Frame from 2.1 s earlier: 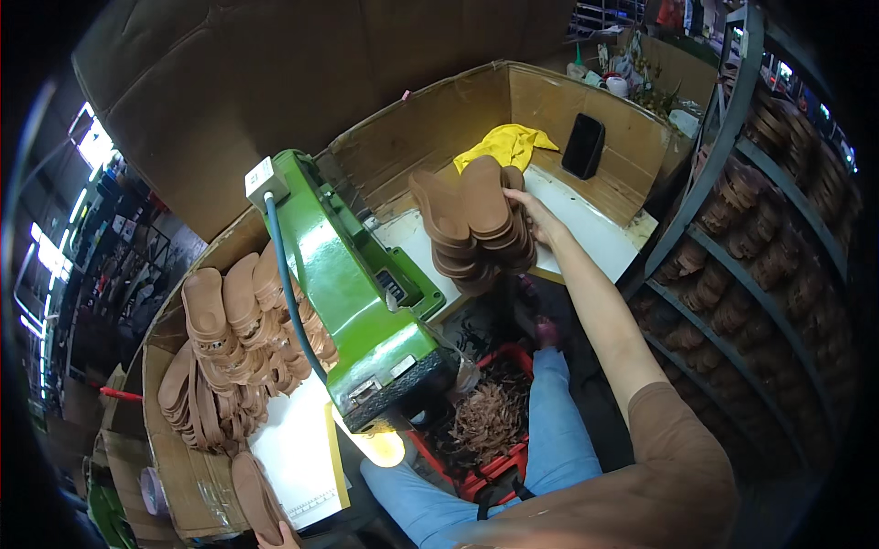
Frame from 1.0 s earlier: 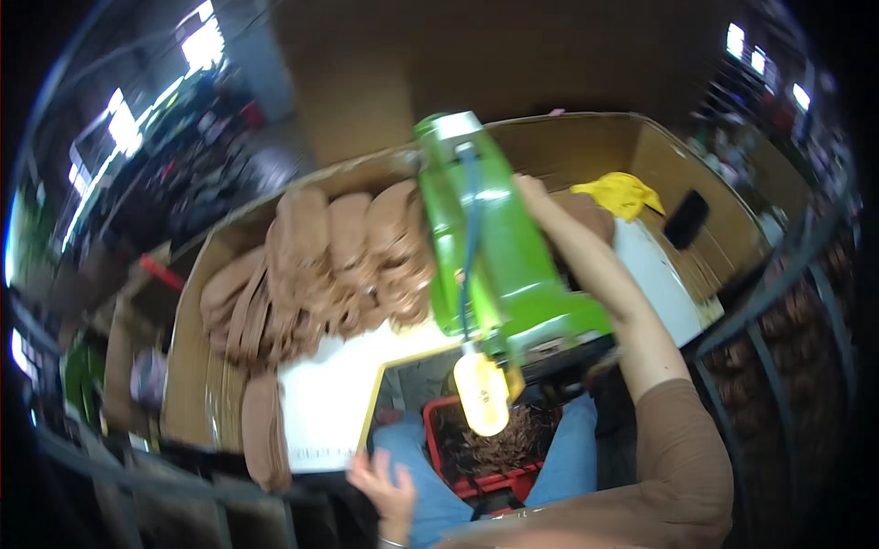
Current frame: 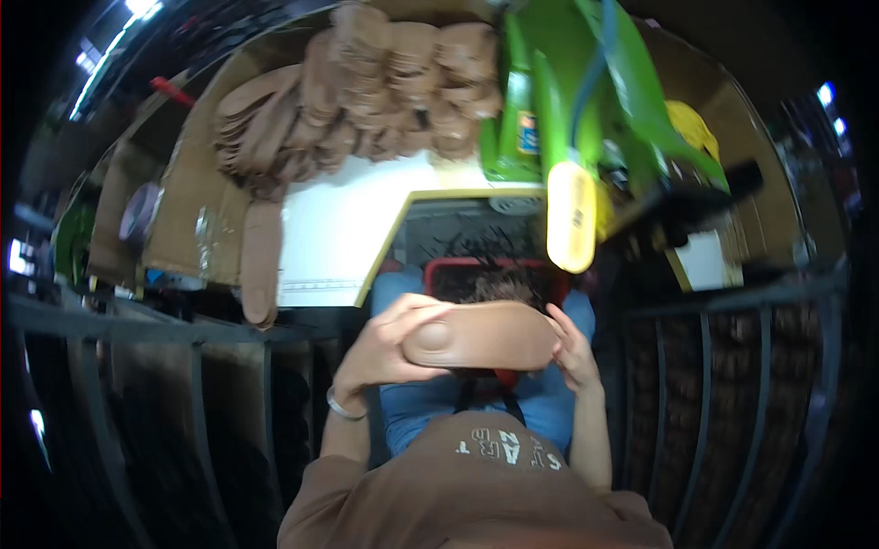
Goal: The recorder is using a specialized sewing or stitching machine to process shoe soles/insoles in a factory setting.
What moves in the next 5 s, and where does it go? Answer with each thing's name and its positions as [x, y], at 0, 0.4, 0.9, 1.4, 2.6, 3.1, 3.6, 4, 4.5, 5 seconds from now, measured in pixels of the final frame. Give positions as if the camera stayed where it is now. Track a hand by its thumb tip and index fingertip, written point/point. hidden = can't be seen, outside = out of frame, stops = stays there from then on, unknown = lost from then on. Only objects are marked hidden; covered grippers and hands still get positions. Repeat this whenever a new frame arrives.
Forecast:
brown shoe sole: [481, 336] [553, 331] [590, 324] [539, 311] [533, 311] [551, 326] [617, 321] [581, 295] [501, 323] [717, 255]
left hand: [439, 369]/[450, 312] [585, 302]/[583, 293] [566, 294]/[565, 277] [478, 300]/[480, 281] [465, 311]/[468, 303] [556, 292]/[554, 275] [569, 308]/[567, 274] [522, 290]/[521, 271] [439, 348]/[433, 342] [298, 296]/[262, 277]
right hand: [551, 345]/[552, 308] [525, 383]/[534, 355] [625, 360]/[634, 347] [615, 295]/[625, 278] [603, 289]/[613, 276] [548, 329]/[566, 303] [662, 352]/[663, 344] [648, 256]/[647, 251] [551, 283]/[571, 242] [734, 290]/[739, 288]

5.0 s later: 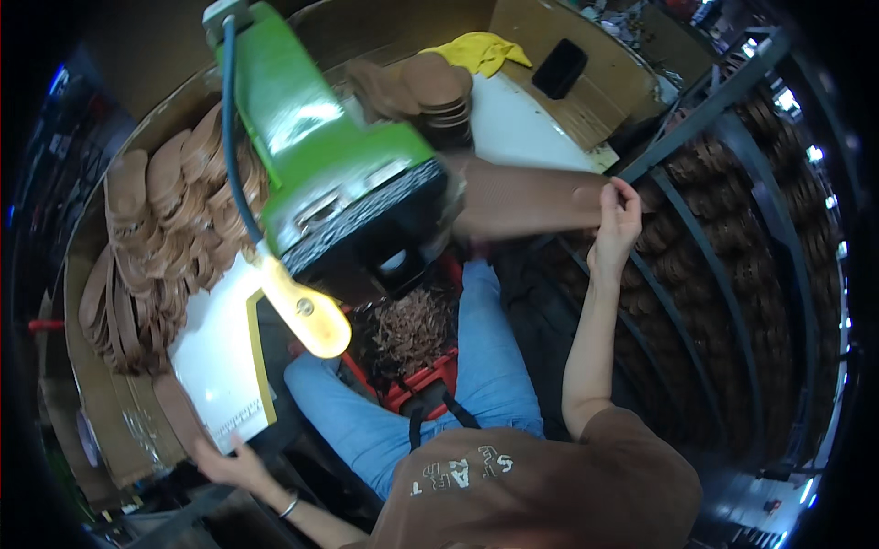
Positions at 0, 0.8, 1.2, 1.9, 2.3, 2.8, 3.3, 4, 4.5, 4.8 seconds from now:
brown shoe sole: [529, 200] [559, 150] stops
brown shoe sole: [183, 416] [412, 362] [440, 348] [391, 332] [370, 369] [437, 353] [445, 314] [387, 364] [527, 228] [523, 128]
left hand: [232, 435]/[197, 439] [400, 370]/[347, 313] [425, 313]/[422, 324] [361, 352]/[352, 325] [353, 418]/[346, 403] [426, 310]/[414, 293] [401, 337]/[380, 307] [394, 407]/[385, 394] [389, 365]/[389, 352] [315, 322]/[320, 314]
right hand: [607, 187]/[612, 179] [478, 358]/[470, 333] [488, 393]/[479, 363] [480, 241]/[478, 218] [416, 302]/[405, 269] [462, 386]/[451, 349] [526, 265]/[524, 254] [390, 320]/[386, 271] [626, 190]/[632, 179] [544, 158]/[554, 162]

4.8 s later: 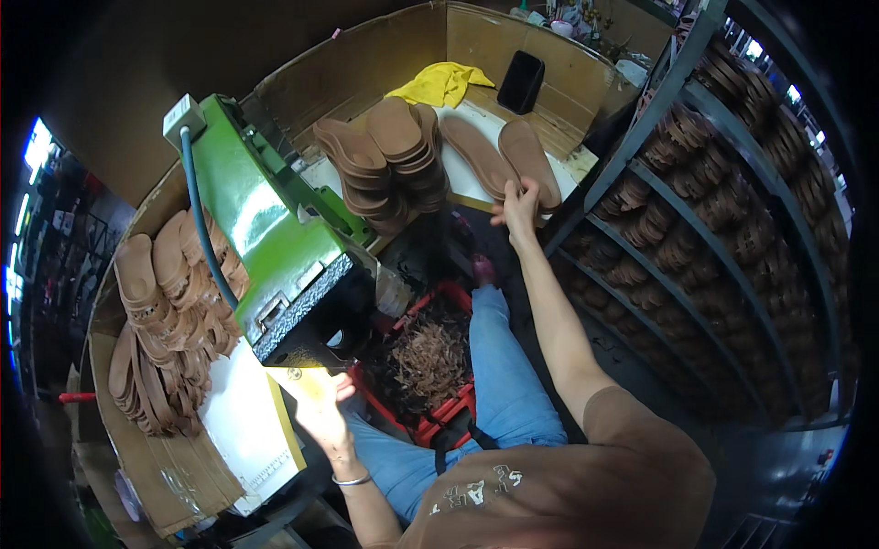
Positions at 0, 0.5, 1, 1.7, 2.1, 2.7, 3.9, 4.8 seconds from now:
brown shoe sole: [479, 155] [452, 165] stops
brown shoe sole: [136, 270] [136, 270] [119, 288] [439, 386] [454, 372] [407, 373] [409, 384] [445, 388]
left hand: [319, 380]/[323, 372] [163, 351]/[149, 352] [132, 305]/[100, 312] [425, 371]/[415, 355] [405, 362]/[396, 347] [353, 410]/[343, 395] [371, 397]/[355, 383] [397, 380]/[392, 370]
right hand: [507, 179]/[520, 179] [475, 190]/[475, 169] [472, 177]/[481, 159] [455, 423]/[443, 399] [503, 409]/[493, 379] [459, 310]/[457, 286] [446, 317]/[453, 305] [488, 421]/[483, 403]

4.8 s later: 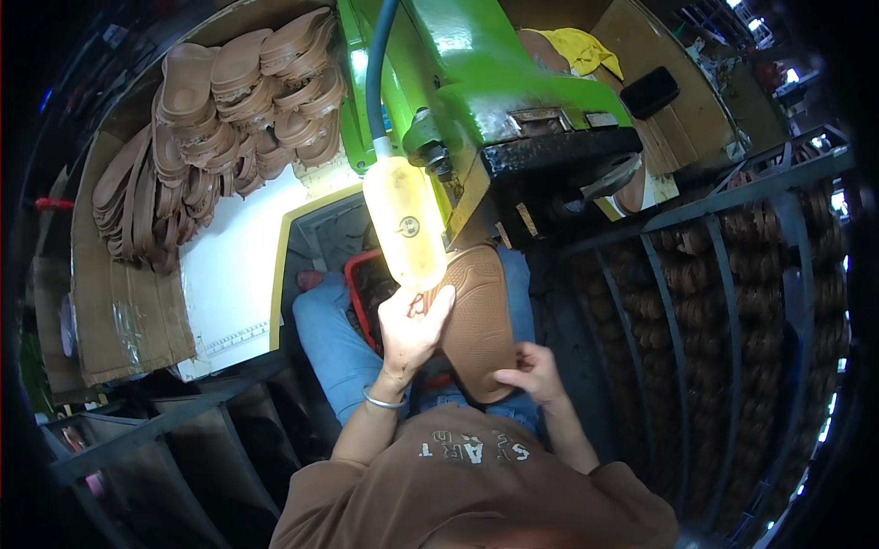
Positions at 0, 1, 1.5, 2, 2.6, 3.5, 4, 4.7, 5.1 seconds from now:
brown shoe sole: [477, 323] [504, 265] [414, 293] [521, 354] [679, 159] [638, 155] [636, 175] stops
brown shoe sole: [185, 78] [185, 78] [185, 78] [185, 78] [185, 78] [167, 92] [439, 320] [517, 290] [471, 277]
left hand: [449, 292]/[446, 280] [444, 288]/[436, 270] [342, 340]/[332, 334] [478, 326]/[467, 297] [326, 275]/[321, 258] [176, 103]/[143, 109] [442, 304]/[423, 281] [462, 278]/[457, 260] [409, 288]/[401, 269]
right hand: [498, 375]/[498, 355] [573, 210]/[569, 202] [457, 267]/[460, 238] [465, 274]/[475, 258] [698, 208]/[716, 207] [606, 169]/[628, 154] [463, 353]/[455, 310] [575, 306]/[574, 274] [551, 229]/[551, 203]

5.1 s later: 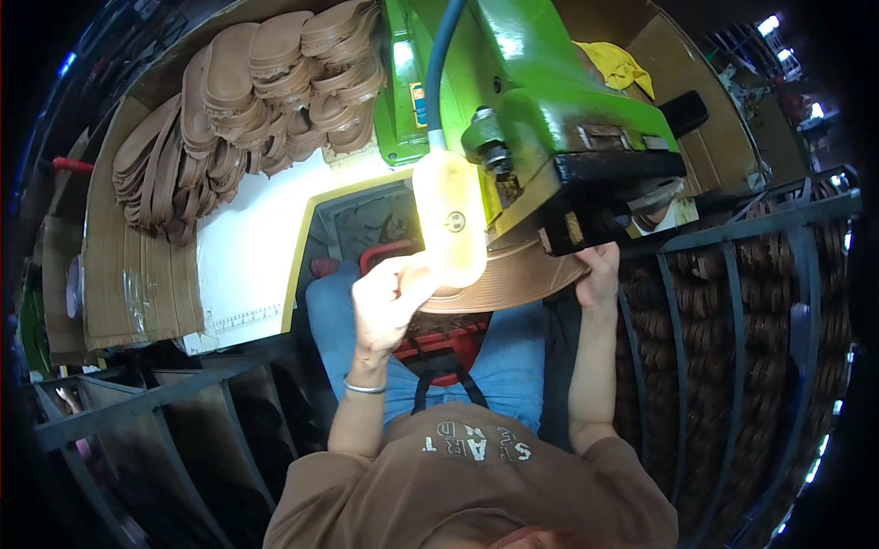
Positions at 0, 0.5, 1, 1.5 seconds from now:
brown shoe sole: [494, 279] [500, 275] [417, 306] [469, 284]
left hand: [433, 283]/[426, 264] [438, 291]/[428, 266] [332, 323]/[332, 309] [403, 277]/[396, 258]
right hand: [578, 240]/[580, 214] [586, 234]/[582, 223] [492, 269]/[497, 245] [562, 250]/[568, 231]

